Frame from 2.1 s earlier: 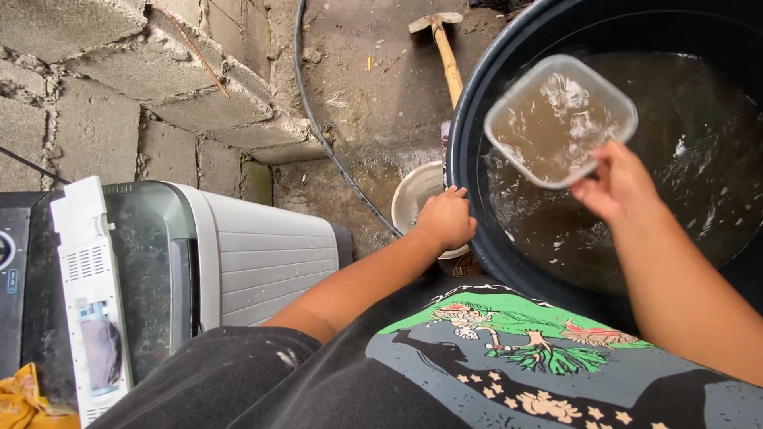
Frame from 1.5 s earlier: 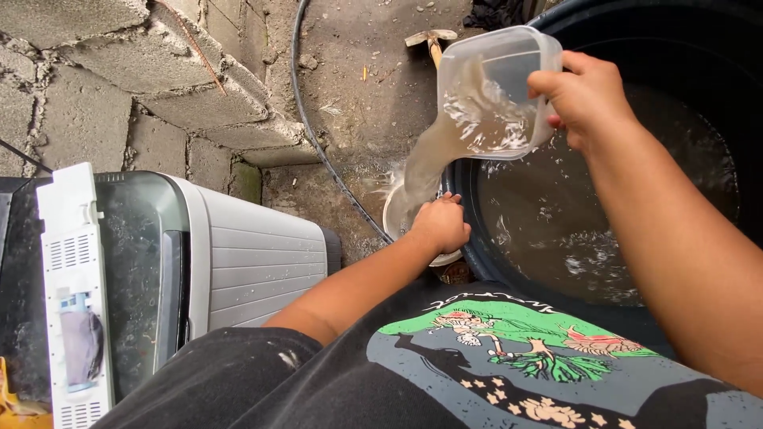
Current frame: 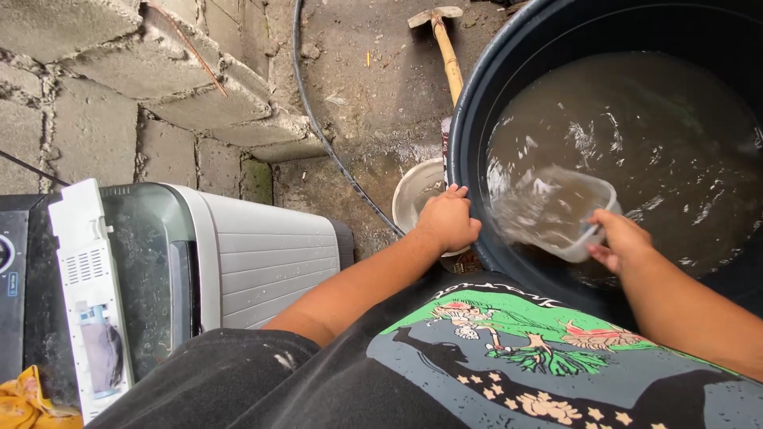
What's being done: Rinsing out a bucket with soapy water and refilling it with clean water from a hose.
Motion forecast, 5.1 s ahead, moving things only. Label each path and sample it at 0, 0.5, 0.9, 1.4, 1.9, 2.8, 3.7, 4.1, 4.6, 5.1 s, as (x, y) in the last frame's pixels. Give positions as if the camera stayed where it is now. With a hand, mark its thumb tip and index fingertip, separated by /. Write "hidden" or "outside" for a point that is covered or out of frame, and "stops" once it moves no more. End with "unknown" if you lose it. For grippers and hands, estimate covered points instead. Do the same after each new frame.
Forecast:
clear square plastic container: (568, 214) (503, 124) (499, 99) (453, 42) (690, 96) (520, 96) (468, 49) (477, 46) (659, 244) (515, 136)
right hand: (596, 218)/(612, 224) (554, 123)/(549, 112) (532, 96)/(535, 68) (480, 82)/outside (653, 129)/(742, 79) (570, 107)/(567, 101) (483, 65)/outside (501, 90)/(540, 2) (646, 234)/(708, 237) (559, 147)/(554, 137)

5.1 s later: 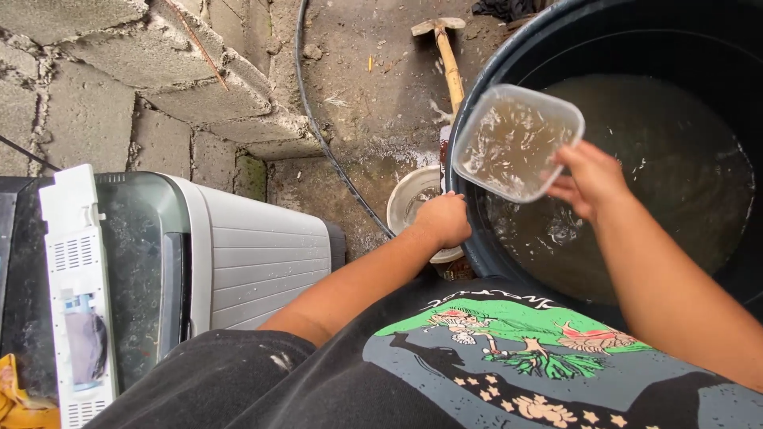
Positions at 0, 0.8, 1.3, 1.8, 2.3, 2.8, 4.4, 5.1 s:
clear square plastic container: (517, 143) (470, 82) (495, 54) (519, 114) (534, 152) (499, 105) (698, 211) (545, 124)
left hand: (461, 224)/(459, 212) (461, 222)/(458, 217) (465, 223)/(461, 218) (466, 224)/(466, 213) (461, 219)/(464, 217) (453, 213)/(455, 208) (454, 196)/(453, 198) (460, 217)/(460, 215)
right hand: (560, 156)/(555, 147) (492, 89)/(514, 34) (518, 109)/(549, 33) unknown

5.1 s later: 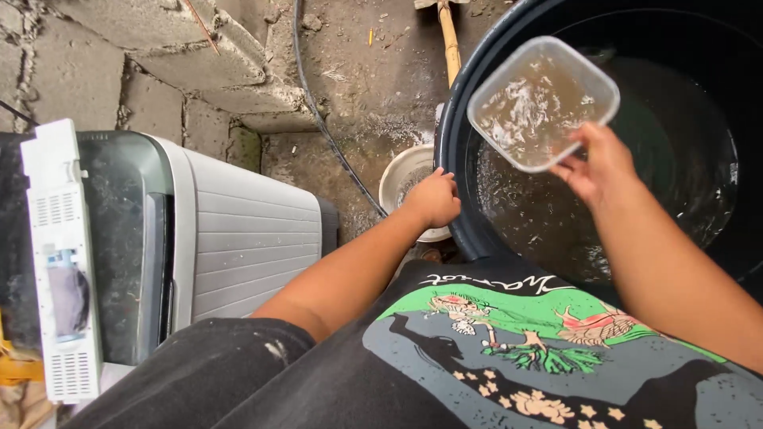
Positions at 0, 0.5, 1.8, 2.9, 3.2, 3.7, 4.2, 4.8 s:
clear square plastic container: (542, 105) (493, 90) (685, 232) (493, 74) (469, 64) (520, 46) (663, 242) (511, 111)
left hand: (453, 201)/(453, 199) (458, 216)/(451, 195) stops
right hand: (577, 132)/(576, 128) (531, 98)/(535, 83) (665, 243)/(744, 205) (513, 69)/(523, 34) (492, 75)/(519, 4) (552, 69)/(582, 13) (657, 250)/(725, 214) (547, 127)/(549, 98)

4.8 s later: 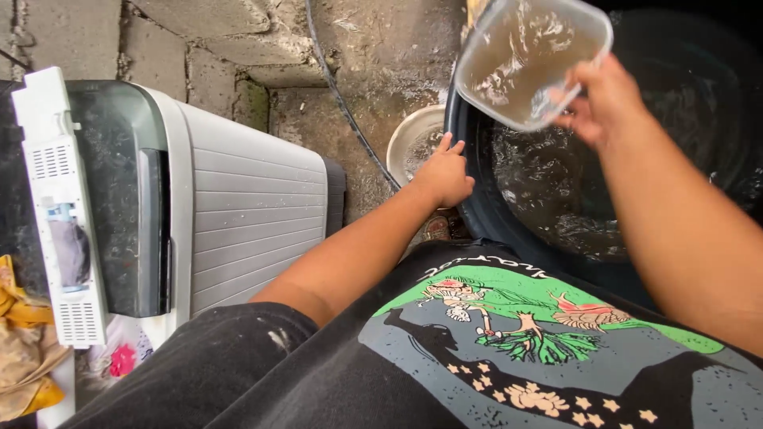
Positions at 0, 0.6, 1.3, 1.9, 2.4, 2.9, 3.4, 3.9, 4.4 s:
clear square plastic container: (533, 60) (478, 24) (694, 67) (550, 149) (583, 46) (643, 219) outside (703, 164) (510, 70)
left hand: (469, 183)/(459, 168) (468, 184)/(453, 173) (469, 180)/(455, 167) (471, 180)/(458, 168) (470, 186)/(455, 172) (471, 183)/(458, 172) (462, 190)/(445, 185) (467, 184)/(451, 175) (464, 185)/(447, 176)
right hand: (572, 78)/(577, 44) (503, 24)/outside (687, 111)/(756, 47) (574, 143)/(576, 148) (637, 20)/(621, 42) (615, 217)/(693, 194) outside (672, 168)/outside (547, 38)/(538, 53)

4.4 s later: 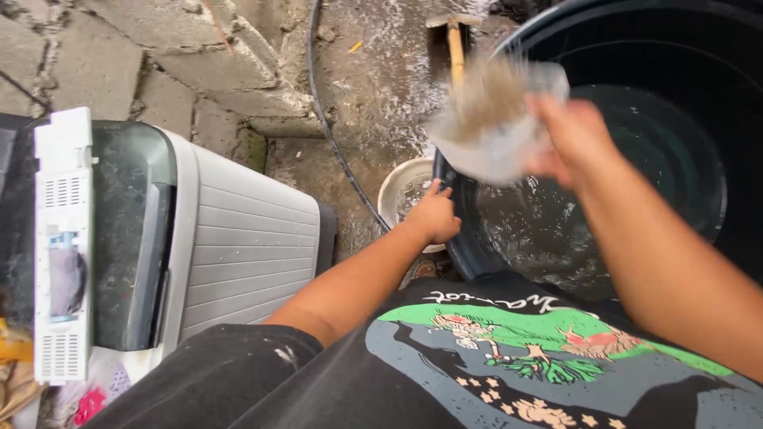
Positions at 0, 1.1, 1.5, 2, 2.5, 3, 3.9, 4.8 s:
clear square plastic container: (501, 123) (464, 102) (613, 173) (524, 120) (635, 174) (518, 197) (592, 263) (588, 208)
right hand: (532, 99)/(525, 111) (473, 83)/(527, 63) (624, 159)/(690, 172) (548, 116)/(576, 99) (647, 173)/(727, 172) (537, 198)/(570, 192) (572, 260)/(637, 249) (615, 204)/(635, 204)

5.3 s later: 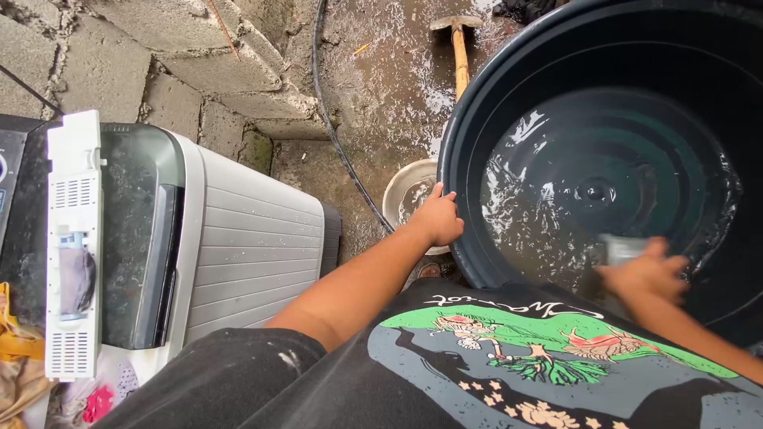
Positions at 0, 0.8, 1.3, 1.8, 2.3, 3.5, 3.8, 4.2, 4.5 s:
clear square plastic container: (626, 262) (615, 164) (541, 247) (494, 98) (449, 98) (542, 88) (520, 87) (467, 91) (480, 92)
left hand: (459, 222)/(448, 217) (456, 224)/(445, 220) (455, 222)/(447, 215) (456, 224)/(444, 221) (460, 221)/(450, 213) (465, 222)/(449, 214) (466, 221)/(449, 218) (465, 218)/(452, 200) (465, 218)/(452, 214)
right hand: (598, 271)/(655, 242) (633, 173)/(675, 174) (548, 237)/(597, 233) (505, 112)/(551, 56) (461, 138)/(480, 63) (570, 102)/(592, 74) (526, 89)/(571, 35) (485, 140)/(500, 75) unknown

